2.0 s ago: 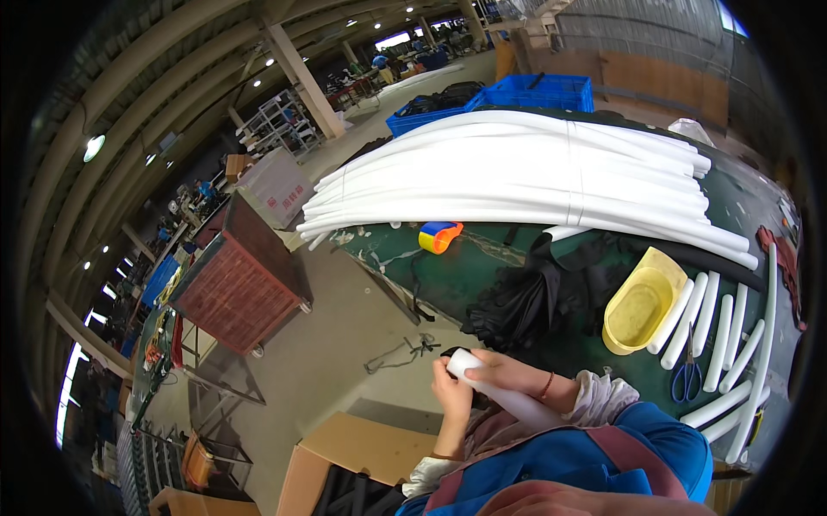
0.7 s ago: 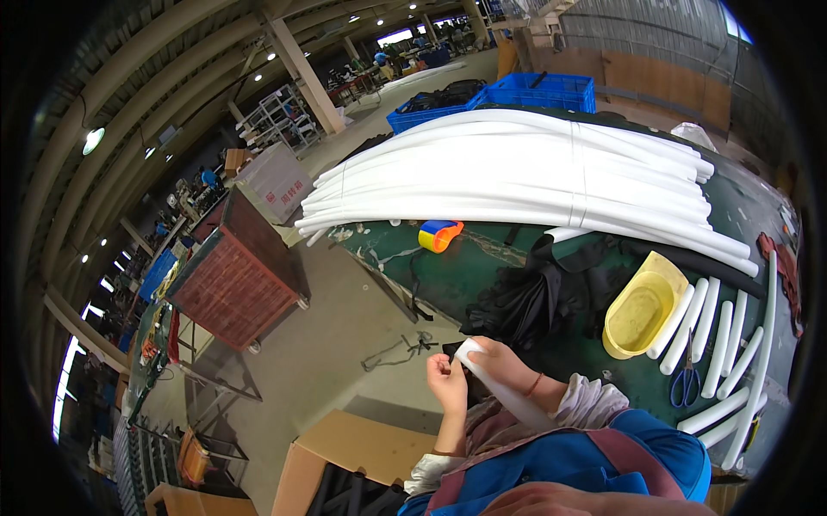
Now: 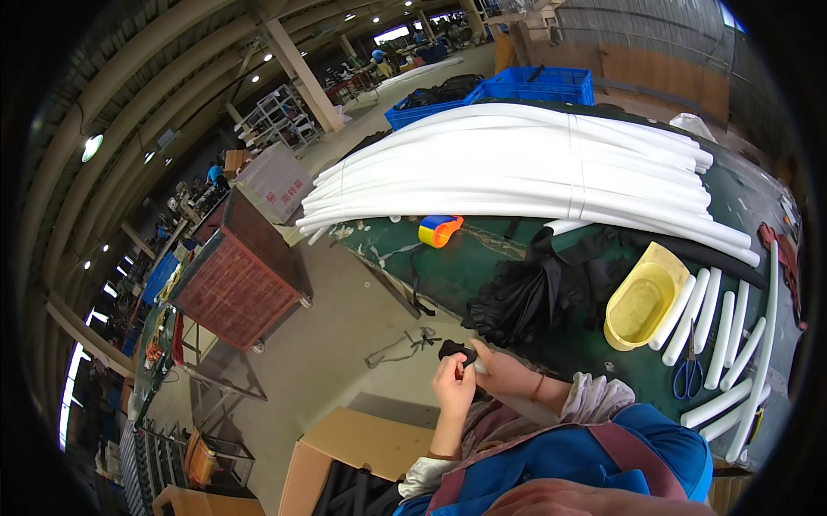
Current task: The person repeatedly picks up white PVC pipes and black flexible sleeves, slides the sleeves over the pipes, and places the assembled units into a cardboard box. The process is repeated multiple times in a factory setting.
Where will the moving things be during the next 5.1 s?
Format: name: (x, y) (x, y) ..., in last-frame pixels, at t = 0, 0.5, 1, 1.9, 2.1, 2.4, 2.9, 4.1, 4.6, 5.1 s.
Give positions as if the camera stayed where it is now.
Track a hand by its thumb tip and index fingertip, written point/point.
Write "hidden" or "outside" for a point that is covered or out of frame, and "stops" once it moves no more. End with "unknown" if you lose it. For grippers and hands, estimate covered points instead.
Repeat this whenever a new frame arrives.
long white foam tube: (519, 405) (519, 390) (511, 397) (511, 407) (510, 400) (506, 404) (516, 402) (486, 378) (483, 369) (481, 387)
black fabric sleeve: (454, 351) (453, 337) (441, 344) (446, 355) (442, 358) (433, 362) (440, 344) (432, 325) (416, 311) (393, 327)
left hand: (466, 361)/(463, 358) (469, 359)/(468, 346) (457, 335)/(458, 332) (462, 351)/(471, 348) (424, 354)/(442, 343) (450, 352)/(457, 349) (465, 349)/(475, 346) (470, 351)/(475, 350) (472, 345)/(473, 346) (421, 341)/(426, 333)
right hand: (470, 371)/(475, 357) (467, 349)/(472, 344) (459, 357)/(458, 356) (467, 376)/(480, 373) (469, 379)/(472, 377) (459, 380)/(462, 374) (470, 384)/(476, 374) (479, 390)/(486, 384) (475, 378)/(478, 375) (489, 408)/(493, 392)

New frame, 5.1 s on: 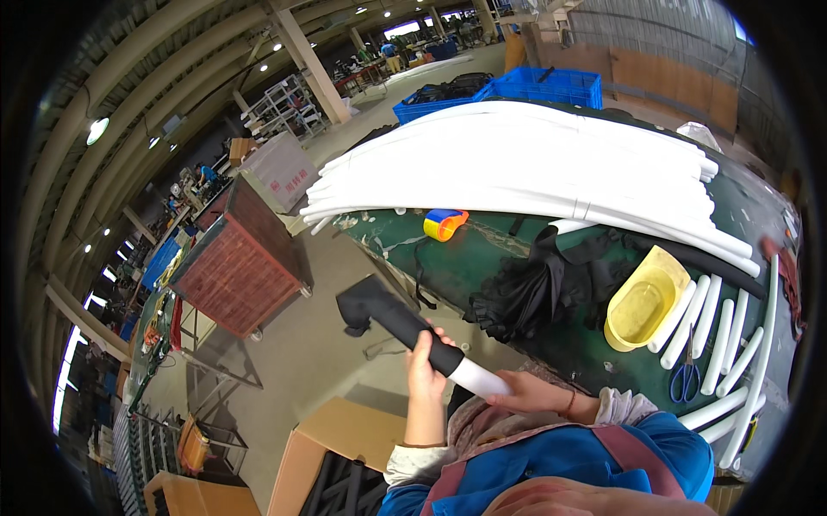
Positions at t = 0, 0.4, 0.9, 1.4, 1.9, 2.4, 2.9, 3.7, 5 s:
long white foam tube: (481, 381) (496, 372) (491, 384) (487, 389) (487, 390) (496, 389) (530, 409) (517, 428) hidden
black fabric sleeve: (395, 317) (438, 318) (437, 319) (413, 309) (417, 336) (420, 333) (435, 339) (451, 330) (489, 361)
left hand: (424, 332)/(428, 324) (483, 350)/(489, 350) (469, 338)/(472, 341) (433, 320)/(440, 319) (391, 308)/(399, 301) (403, 317)/(418, 306) (400, 288)/(402, 297) (471, 344)/(470, 330) (429, 329)/(420, 311)
right hand: (489, 402)/(492, 386) (486, 381)/(487, 371) (479, 390)/(480, 384) (474, 400)/(480, 376) (473, 402)/(472, 392) (477, 395)/(478, 386) (463, 378)/(480, 391) (477, 414)/(475, 408) (513, 360)/(496, 379)

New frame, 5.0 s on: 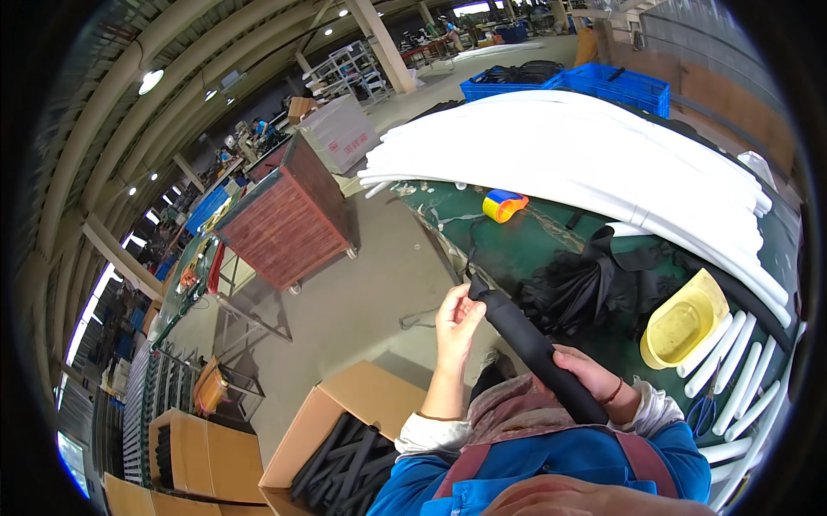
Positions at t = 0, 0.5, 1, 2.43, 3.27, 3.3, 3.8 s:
black fabric sleeve: (532, 348) (535, 370) (530, 367) (539, 386) stops
left hand: (479, 305)/(473, 286) (489, 318)/(495, 308) (495, 314)/(498, 320) (511, 364)/(504, 358) (514, 352)/(507, 344) (513, 351)/(507, 344) (507, 349)/(504, 339)
right hand: (556, 352)/(535, 368) (516, 323)/(508, 320) (517, 313)/(518, 316) (516, 365)/(519, 353) (519, 343)/(533, 335) (518, 342)/(532, 334) (512, 344)/(522, 338)

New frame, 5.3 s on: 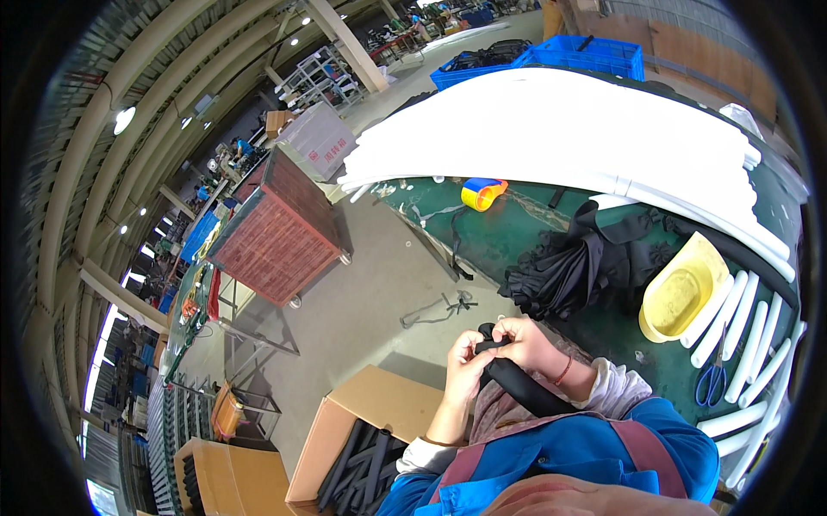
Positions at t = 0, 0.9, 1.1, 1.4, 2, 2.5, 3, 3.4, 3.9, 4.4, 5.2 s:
long white foam tube: hidden hidden hidden hidden hidden hidden (562, 412) (556, 400) (542, 391) stops
black fabric sleeve: (519, 383) (515, 388) (525, 381) (526, 379) (530, 382) (530, 369) (481, 351) (468, 327) (456, 308) (459, 302) (455, 318)
left hand: (493, 353)/(483, 343) (486, 365)/(476, 362) (493, 354)/(484, 355) (496, 351)/(485, 350) (474, 331)/(493, 329) (483, 311)/(498, 313) (400, 285)/(408, 284) (411, 301)/(451, 295) (455, 288)/(459, 292) (483, 307)/(484, 307) (426, 269)/(428, 273)
right hand: (492, 355)/(496, 345) (496, 362)/(493, 354) (505, 350)/(502, 345) (504, 337)/(506, 339) (507, 364)/(500, 338) (532, 373)/(514, 382) (514, 389)/(508, 391) (514, 383)/(514, 378) (497, 367)/(505, 373) (498, 367)/(505, 375) (480, 353)/(478, 364)

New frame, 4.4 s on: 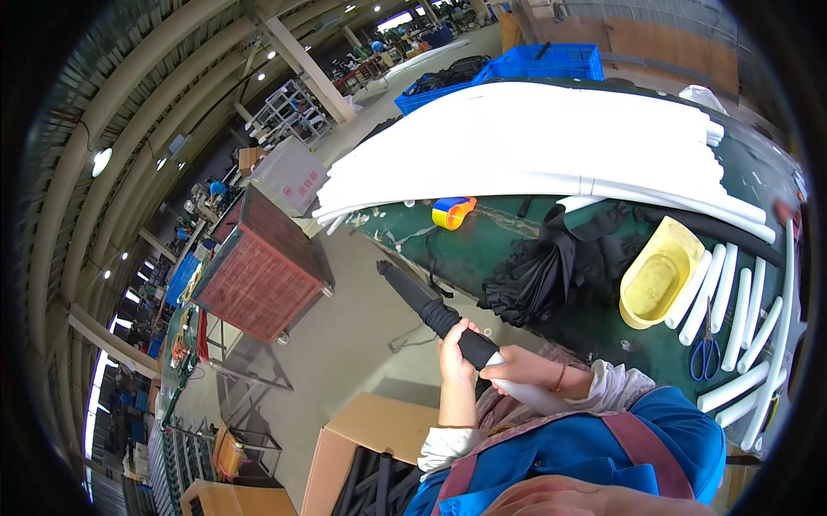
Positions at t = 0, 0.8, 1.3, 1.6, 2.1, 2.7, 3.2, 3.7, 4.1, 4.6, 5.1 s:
long white foam tube: (527, 393) (529, 393) (539, 399) (523, 391) (529, 406) (554, 405) (543, 404) (558, 404) (542, 401) (546, 410) (537, 387)
black fabric sleeve: (439, 317) (436, 333) (438, 334) (432, 309) (411, 330) (420, 345) (417, 335) (423, 349) (410, 343) (412, 357) (366, 437)
left hand: (463, 320)/(464, 320) (404, 290)/(406, 294) (370, 296)/(391, 299) (454, 308)/(456, 311) (361, 284)/(370, 289) (357, 295)/(361, 304) (382, 289)/(385, 288) (342, 307)/(349, 315) (357, 304)/(367, 311) (354, 321)/(358, 326) (336, 420)/(326, 428)
right hand: (485, 375)/(493, 382) (464, 363)/(465, 374) (495, 384)/(506, 394) (474, 366)/(484, 377) (479, 390)/(479, 396) (509, 399)/(509, 406) (468, 382)/(468, 387) (510, 397)/(512, 403) (486, 387)/(487, 398) (499, 396)/(504, 411) (574, 403)/(566, 378)

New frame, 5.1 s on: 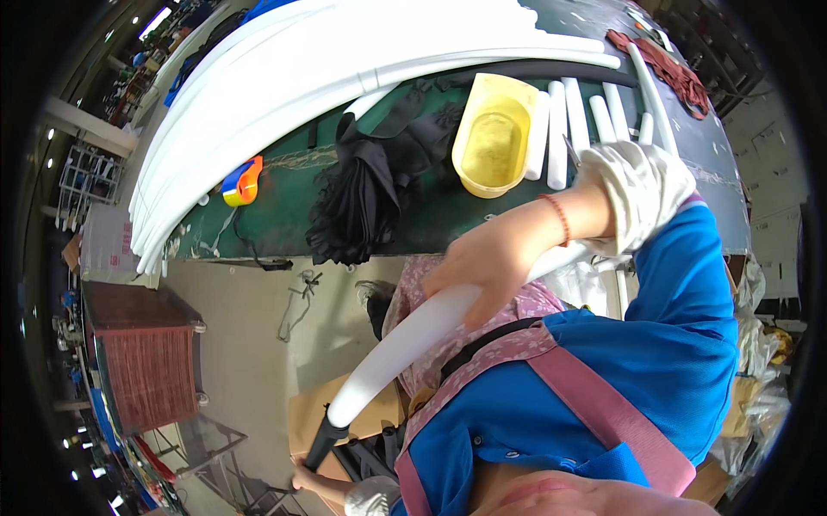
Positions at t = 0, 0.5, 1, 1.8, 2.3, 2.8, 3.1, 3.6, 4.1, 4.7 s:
long white foam tube: (420, 332) (410, 230) (365, 132) (378, 149) (363, 178) (375, 173) (377, 175) (384, 187) (407, 185) (448, 150)
black fabric sleeve: (323, 442) (339, 389) (373, 386) (395, 362) (391, 360) (392, 360) (391, 361) (438, 365) stops
blue-handled scissors: (574, 157) (574, 157) (574, 157) (587, 191) (471, 289) (442, 289) (444, 287) (455, 305) (589, 184) (584, 182)
left hand: (289, 450)/(289, 461) (364, 378)/(344, 364) (357, 367)/(364, 341) (376, 319)/(383, 302) (370, 315)/(376, 296) (376, 319)/(379, 301) (380, 312)/(381, 298) (341, 292)/(384, 276) (380, 280)/(410, 255) (412, 281)/(434, 258)
right hand: (474, 327)/(447, 301) (483, 183)/(465, 161) (429, 72)/(397, 24) (569, 186)/(578, 182) (445, 318)/(426, 276) (429, 324)/(410, 280) (429, 321)/(413, 283) (455, 329)/(442, 314) (564, 183)/(574, 168) (505, 207)/(488, 182)

